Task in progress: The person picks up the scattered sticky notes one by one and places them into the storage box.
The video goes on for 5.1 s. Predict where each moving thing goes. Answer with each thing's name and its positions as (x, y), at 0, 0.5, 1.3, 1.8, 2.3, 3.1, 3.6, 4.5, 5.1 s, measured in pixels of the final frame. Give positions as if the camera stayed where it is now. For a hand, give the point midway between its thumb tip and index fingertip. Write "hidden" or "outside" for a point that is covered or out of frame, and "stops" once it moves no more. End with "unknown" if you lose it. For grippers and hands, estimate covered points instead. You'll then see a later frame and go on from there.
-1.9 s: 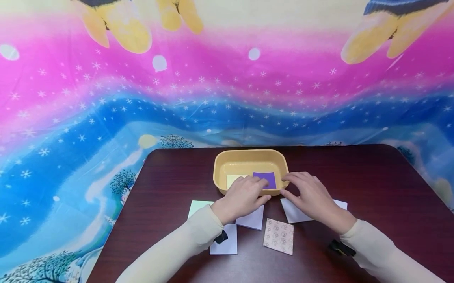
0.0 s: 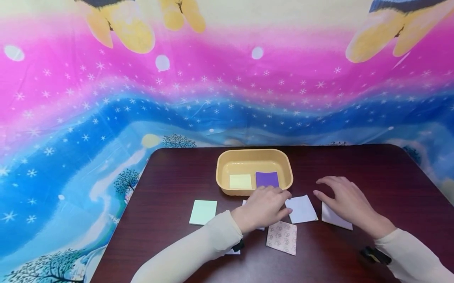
pale lilac-white sticky note pad: (336, 214) (336, 214) (337, 213) (337, 214) (338, 212) (339, 209) (337, 206) (333, 202) (328, 199)
left hand: (294, 205) (299, 212) (304, 214) (304, 215) (304, 215) (306, 212) (306, 211) (307, 204) (303, 201)
right hand: (319, 189) (325, 195) (332, 208) (333, 210) (335, 207) (337, 198) (334, 196) (330, 192) (325, 189)

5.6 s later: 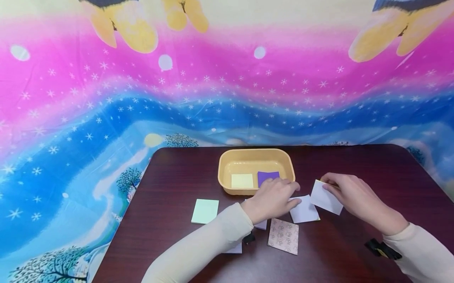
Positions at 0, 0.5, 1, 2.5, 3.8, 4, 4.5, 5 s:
pale lilac-white sticky note pad: (327, 197) (323, 194) (317, 192) (298, 184) (287, 173) (285, 172) (281, 172) (276, 173)
left hand: (302, 196) (298, 192) (294, 188) (281, 181) (272, 174) (271, 174) (268, 174) (266, 174)
right hand: (325, 186) (321, 183) (316, 183) (295, 175) (287, 164) (284, 163) (279, 162) (275, 163)

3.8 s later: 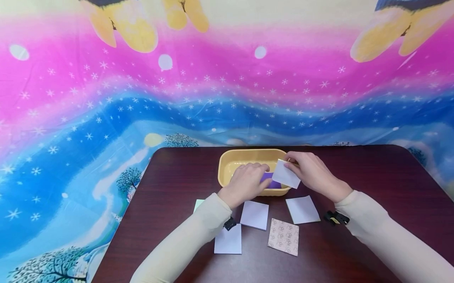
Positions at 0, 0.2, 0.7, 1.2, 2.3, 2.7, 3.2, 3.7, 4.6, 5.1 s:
pale lilac-white sticky note pad: (287, 174) (285, 173) (282, 172) (277, 173) (273, 178) stops
left hand: (272, 175) (271, 175) (268, 174) (267, 174) (262, 176) (260, 176) (259, 175) stops
right hand: (287, 165) (285, 164) (280, 163) (275, 164) (272, 171) (269, 170) (268, 169) (267, 169) (266, 170) (264, 173)

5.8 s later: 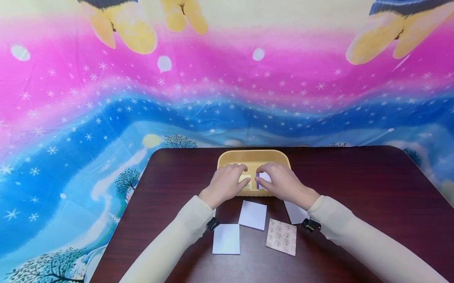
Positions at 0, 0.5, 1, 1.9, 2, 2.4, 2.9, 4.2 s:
left hand: (250, 175) (247, 176) (245, 177) (238, 179) (237, 179) (234, 181) (229, 183) (217, 192)
right hand: (258, 177) (256, 179) (254, 182) (250, 187) (249, 187) (248, 190) (245, 193) (237, 205)

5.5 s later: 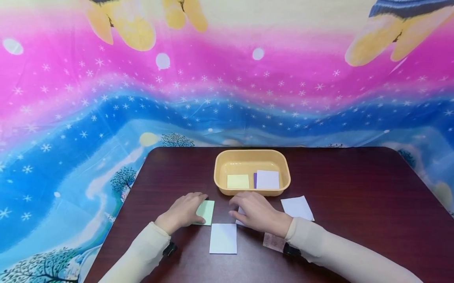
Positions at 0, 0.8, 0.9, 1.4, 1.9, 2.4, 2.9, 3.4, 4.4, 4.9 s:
light green sticky note pad: (201, 213) (198, 210) (197, 210) (197, 211) (196, 210) (197, 207) (197, 204) (196, 199) (196, 191) (199, 187)
left hand: (208, 210) (206, 211) (206, 210) (203, 204) (201, 203) (200, 202) (200, 200) (198, 195) (199, 186) (202, 182)
right hand: (231, 210) (230, 206) (230, 206) (230, 205) (230, 204) (230, 203) (230, 200) (230, 198) (230, 193) (231, 190)

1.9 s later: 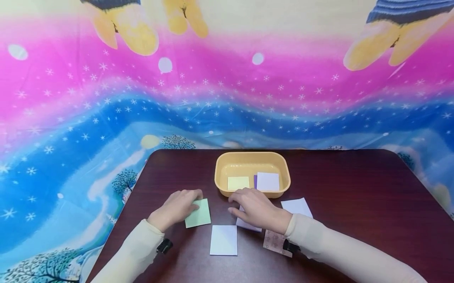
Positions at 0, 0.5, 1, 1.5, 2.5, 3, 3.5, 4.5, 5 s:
light green sticky note pad: (197, 213) (198, 210) (198, 207) (197, 202) (197, 194) (200, 190) (202, 187) (209, 181) (213, 179)
left hand: (202, 206) (201, 206) (201, 203) (199, 198) (200, 190) (203, 186) (206, 182) (213, 175) (217, 173)
right hand: (231, 207) (231, 206) (231, 203) (231, 201) (231, 196) (232, 193) (233, 191) (237, 187) (240, 184)

